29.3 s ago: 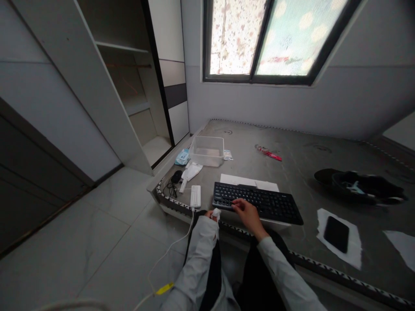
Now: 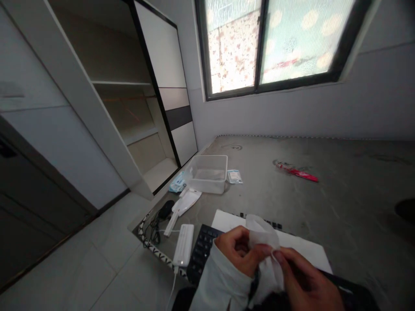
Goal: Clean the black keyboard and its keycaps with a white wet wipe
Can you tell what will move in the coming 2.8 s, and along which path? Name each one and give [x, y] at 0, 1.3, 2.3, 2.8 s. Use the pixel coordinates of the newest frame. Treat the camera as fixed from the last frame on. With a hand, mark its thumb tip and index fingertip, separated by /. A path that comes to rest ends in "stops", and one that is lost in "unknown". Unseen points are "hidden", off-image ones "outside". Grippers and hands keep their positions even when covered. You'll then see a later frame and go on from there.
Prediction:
white wet wipe: [266, 255] [242, 258] [245, 259] [245, 255]
left hand: [272, 248]/[261, 246] [250, 252]/[246, 249] [256, 256]/[247, 250] [245, 244]/[241, 242]
right hand: [271, 255]/[264, 249] [250, 265]/[246, 249] [255, 264]/[252, 250] [259, 261]/[257, 246]

